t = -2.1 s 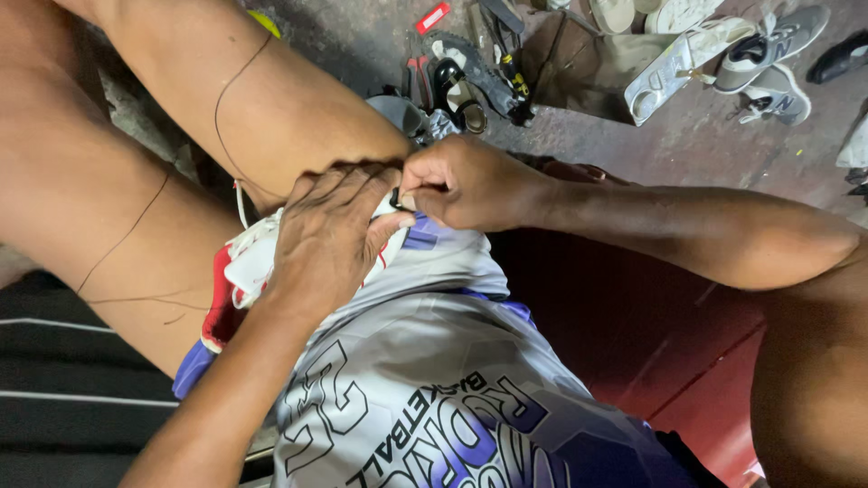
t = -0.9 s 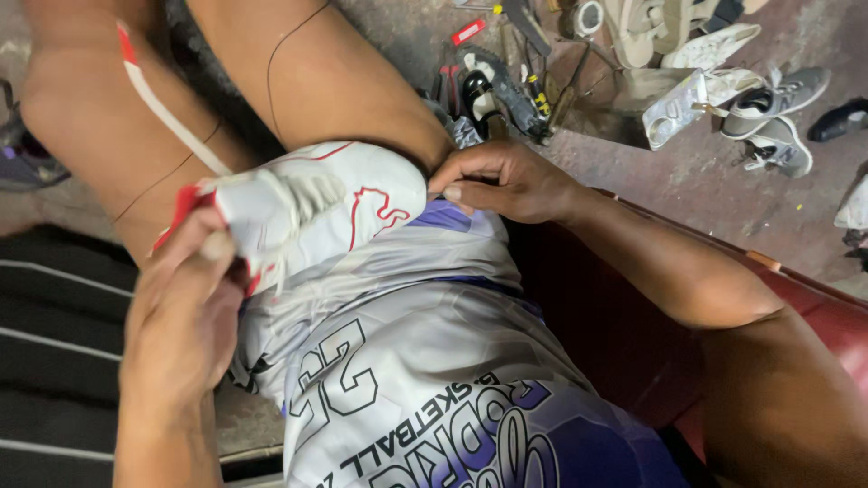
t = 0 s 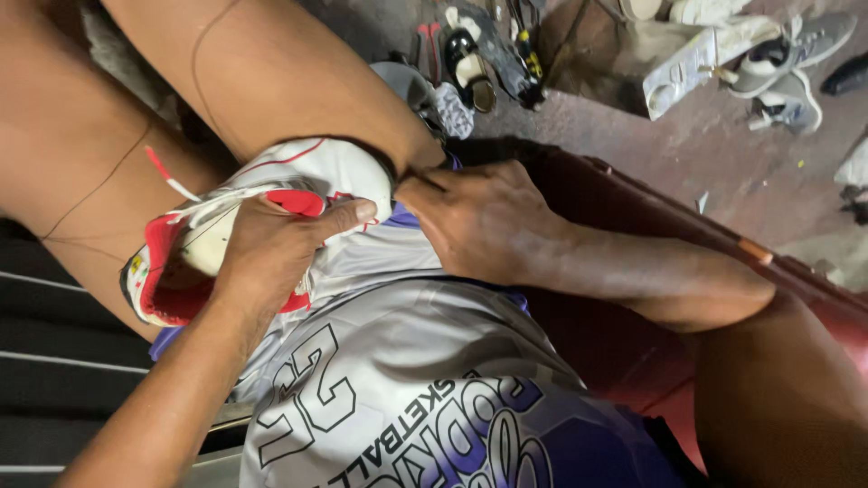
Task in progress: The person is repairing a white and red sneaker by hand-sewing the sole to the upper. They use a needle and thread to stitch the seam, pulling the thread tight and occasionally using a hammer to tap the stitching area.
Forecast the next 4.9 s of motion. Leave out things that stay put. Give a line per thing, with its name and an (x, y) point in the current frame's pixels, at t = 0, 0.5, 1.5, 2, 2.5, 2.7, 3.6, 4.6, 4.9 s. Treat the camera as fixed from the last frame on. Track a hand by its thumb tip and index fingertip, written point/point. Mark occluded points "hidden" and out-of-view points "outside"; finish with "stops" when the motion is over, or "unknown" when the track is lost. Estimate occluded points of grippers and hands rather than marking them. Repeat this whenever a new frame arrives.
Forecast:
white and red sneaker: (271, 203) (267, 202) (264, 236) (203, 259) (248, 235) (265, 232) (253, 247) (284, 223) (292, 220)
sewing awl: hidden hidden (418, 200) (437, 193) stops
left hand: (368, 214)/(344, 221) (368, 210)/(348, 222) (180, 289)/(222, 263) (69, 419)/outside (138, 274)/(94, 261) (140, 270)/(98, 274) (241, 293)/(216, 281) (281, 246)/(302, 246) (270, 226)/(269, 257)
right hand: (419, 211)/(413, 197) (392, 198)/(406, 194) (418, 185)/(400, 119) (234, 275)/(239, 245) (374, 99)/(355, 96) (347, 97)/outside (320, 277)/(305, 270) (394, 221)/(364, 182) (445, 191)/(434, 180)

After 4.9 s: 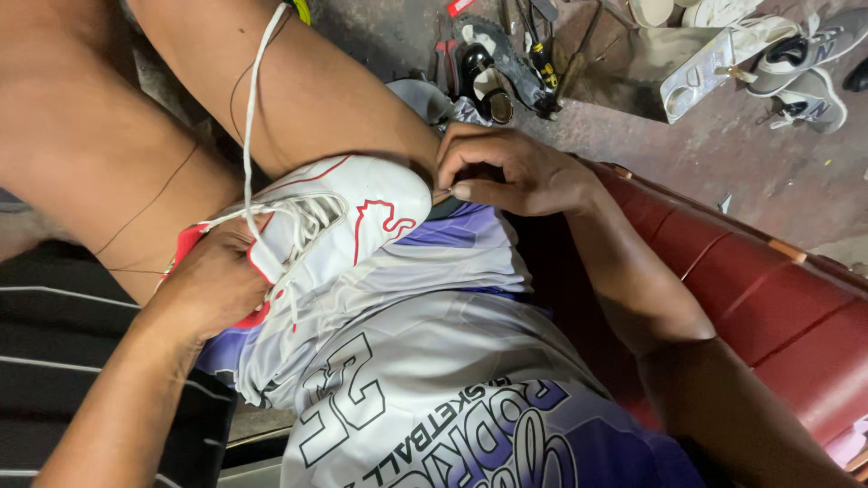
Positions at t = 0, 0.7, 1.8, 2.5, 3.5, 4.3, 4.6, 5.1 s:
white and red sneaker: (319, 228) (312, 234) (306, 239) (304, 210) (314, 204) (309, 191) (343, 189) (295, 204)
sewing awl: (445, 191) (432, 193) (413, 198) (421, 167) hidden (502, 125) (489, 151) (484, 158)
black thread: (149, 201) (149, 201) (149, 201) (149, 201) (149, 201) (149, 201) (149, 201) (444, 168)
left hand: (299, 234)/(299, 262) (305, 256)/(283, 279) (314, 257)/(316, 257) (323, 217)/(332, 186) (307, 221)/(322, 194) (195, 241)/(221, 210) (282, 249)/(253, 214) (480, 179)/(471, 164)
right hand: (455, 193)/(445, 183) (444, 193)/(431, 187) (433, 199)/(416, 189) (447, 182)/(426, 167) (446, 182)/(509, 163) (491, 140)/(548, 128) (483, 166)/(538, 153) (481, 169)/(535, 160)

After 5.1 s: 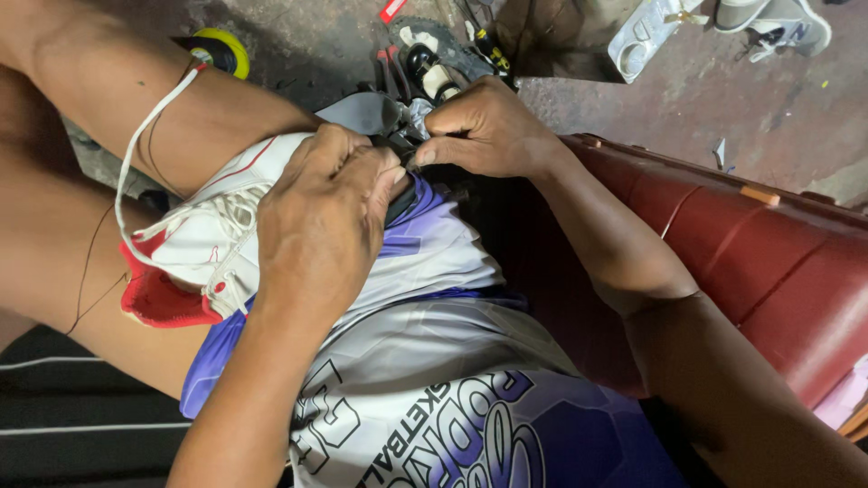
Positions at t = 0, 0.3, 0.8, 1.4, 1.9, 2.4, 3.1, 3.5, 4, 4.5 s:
white and red sneaker: (224, 237) (200, 248) (245, 211) (196, 243) (205, 232) (189, 248) (208, 237) (137, 274) (213, 246) (239, 240)
sewing awl: (415, 152) (411, 155) (396, 153) (328, 193) (307, 172) (263, 231) (284, 157) (507, 67) (433, 154) hidden
black thread: (393, 169) (366, 144) (217, 171) (146, 201) (158, 183) (158, 219) (227, 212) (373, 137) (349, 188) hidden
left hand: (397, 174)/(384, 163) (356, 149)/(344, 143) (167, 166)/(109, 71) (83, 252)/outside (81, 246)/outside (38, 293)/outside (83, 269)/outside (328, 184)/(326, 84) (399, 212)/(347, 77) (422, 209)/(359, 72)
right hand: (414, 164)/(469, 142) (394, 215)/(382, 176) (372, 183)/(376, 180) (270, 211)/(241, 181) (317, 218)/(312, 219) (248, 230)/(209, 201) (283, 218)/(279, 220) (454, 83)/(449, 82) (385, 192)/(396, 170) unknown

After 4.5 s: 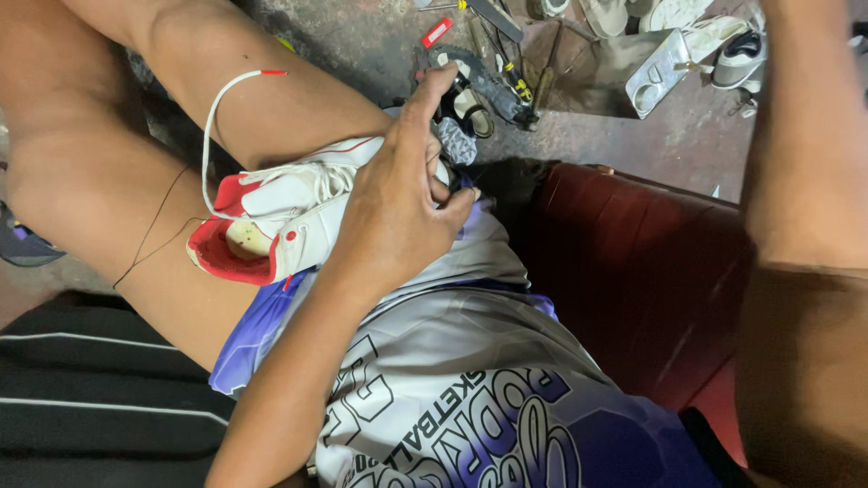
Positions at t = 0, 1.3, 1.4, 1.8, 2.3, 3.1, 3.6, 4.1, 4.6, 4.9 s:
white and red sneaker: (301, 210) (329, 205) (328, 204) (291, 211) (289, 206) (279, 201) (280, 206) (278, 213) (274, 213) (283, 206)
sewing awl: hidden (485, 156) (466, 170) (445, 139) (437, 129) (416, 104) (407, 120) stops
black thread: hidden (170, 205) (186, 228) (148, 244) (124, 271) (101, 264) (88, 259) (91, 256) (91, 262) (101, 249)
left hand: (471, 201)/(442, 65) (209, 218)/(144, 160) (163, 262)/(126, 223) (113, 312)/(115, 304) (73, 341)/(115, 335) (121, 396)/(111, 403) (249, 261)/(221, 249) (262, 268)/(188, 271) (212, 289)/(180, 292) (264, 260)/(233, 246)

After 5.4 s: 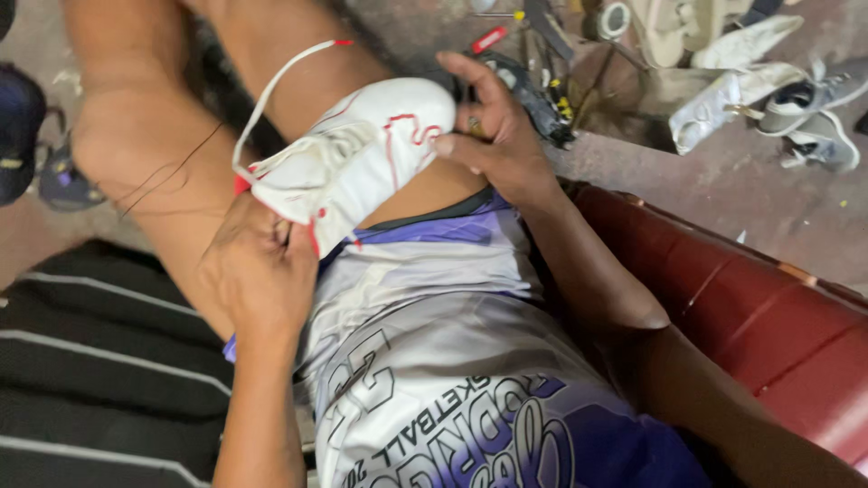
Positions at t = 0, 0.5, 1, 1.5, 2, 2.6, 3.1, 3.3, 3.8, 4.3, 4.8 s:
white and red sneaker: (350, 160) (327, 169) (332, 177) (341, 176) (344, 182) (309, 188) (372, 185) (341, 202) (345, 192) (341, 195) (282, 272)
sewing awl: (473, 119) (451, 109) (448, 99) (449, 101) (464, 98) (482, 94) (469, 106) (467, 95) (476, 90) (473, 93) (420, 189)
black thread: (165, 179) (148, 187) (161, 188) (161, 177) (170, 192) (165, 167) (151, 167) (157, 182) (143, 219) (143, 219) (181, 192)
left hand: (302, 211)/(287, 213) (278, 221)/(287, 206) (292, 237)/(285, 211) (291, 236)/(278, 265) (287, 229)/(279, 249) (445, 175)/(408, 103) (351, 171)/(354, 140) (189, 252)/(202, 236) (112, 386)/(17, 364) (337, 366)/(187, 275) (407, 296)/(339, 196)
right hand: (443, 152)/(448, 72) (401, 144)/(408, 68) (391, 144)/(402, 79) (396, 125)/(406, 106) (470, 125)/(478, 131) (475, 73)/(477, 108) (414, 116)/(454, 108) (411, 119)/(455, 104) (425, 111)/(462, 102) (425, 111)/(460, 100) (424, 185)/(413, 225)

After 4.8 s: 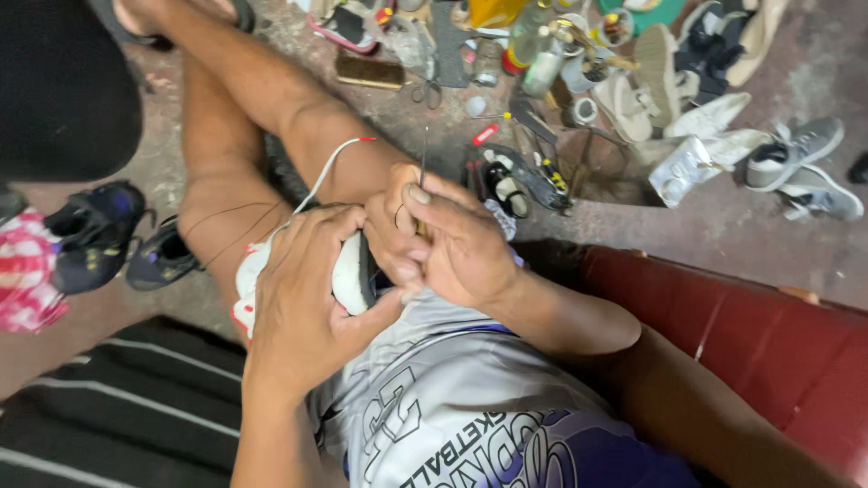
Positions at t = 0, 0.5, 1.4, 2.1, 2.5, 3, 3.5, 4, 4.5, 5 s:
white and red sneaker: (319, 271) (254, 343) (261, 330) (340, 253) (362, 244) (357, 248) (357, 251) (351, 253) (381, 262) (357, 244)
sewing awl: (422, 197) (422, 193) (292, 329) (466, 269) (488, 267) (488, 263) (473, 261) (483, 252) (489, 254) (478, 240)
black thread: (244, 224) (229, 238) stops
left hand: (416, 294)/(364, 212) (201, 463)/(245, 283) (305, 429)/(265, 273) (395, 291)/(403, 229) (428, 292)/(441, 231) (446, 284)/(457, 228) (455, 278)/(458, 233) (452, 269)/(451, 228) (317, 250)/(301, 255) (301, 261)/(311, 246)
right hand: (425, 191)/(418, 225) (416, 187)/(392, 174) (325, 325)/(267, 324) (437, 279)/(412, 272) (459, 274)/(444, 270) (493, 267)/(464, 255) (480, 268)/(463, 256) (464, 255)/(460, 251) (486, 262)/(483, 259) (483, 251)/(468, 249)

